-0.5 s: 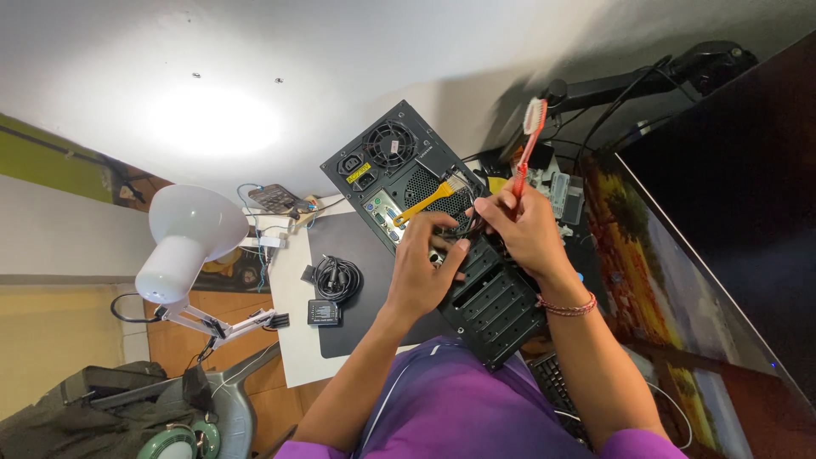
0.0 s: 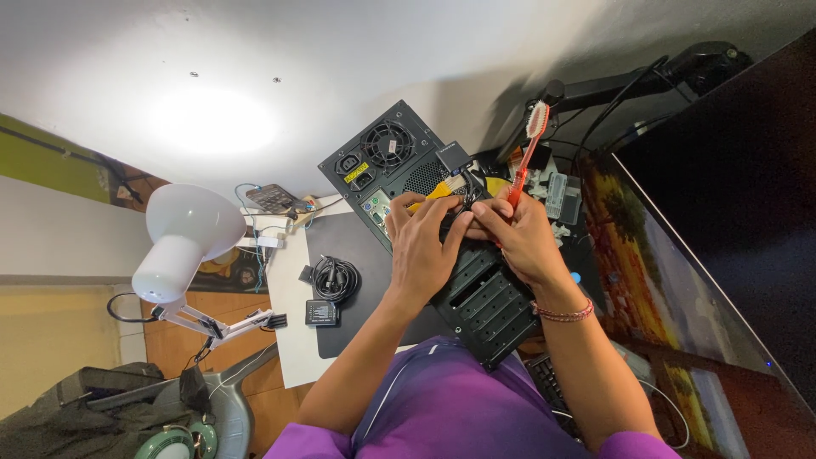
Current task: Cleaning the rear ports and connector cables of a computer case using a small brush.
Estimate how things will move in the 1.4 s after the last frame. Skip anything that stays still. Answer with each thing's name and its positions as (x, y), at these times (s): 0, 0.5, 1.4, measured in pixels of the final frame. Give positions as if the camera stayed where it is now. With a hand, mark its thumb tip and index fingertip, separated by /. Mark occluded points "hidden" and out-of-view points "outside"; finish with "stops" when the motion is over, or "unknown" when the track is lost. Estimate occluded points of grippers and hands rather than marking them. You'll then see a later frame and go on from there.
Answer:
red toothbrush with white bristles: (527, 156) (505, 203) (506, 202)
bundled black cable with connector: (465, 194) (460, 211) (462, 205)
right hand: (481, 202)/(503, 214) (518, 213)/(518, 202) (521, 216)/(519, 204)

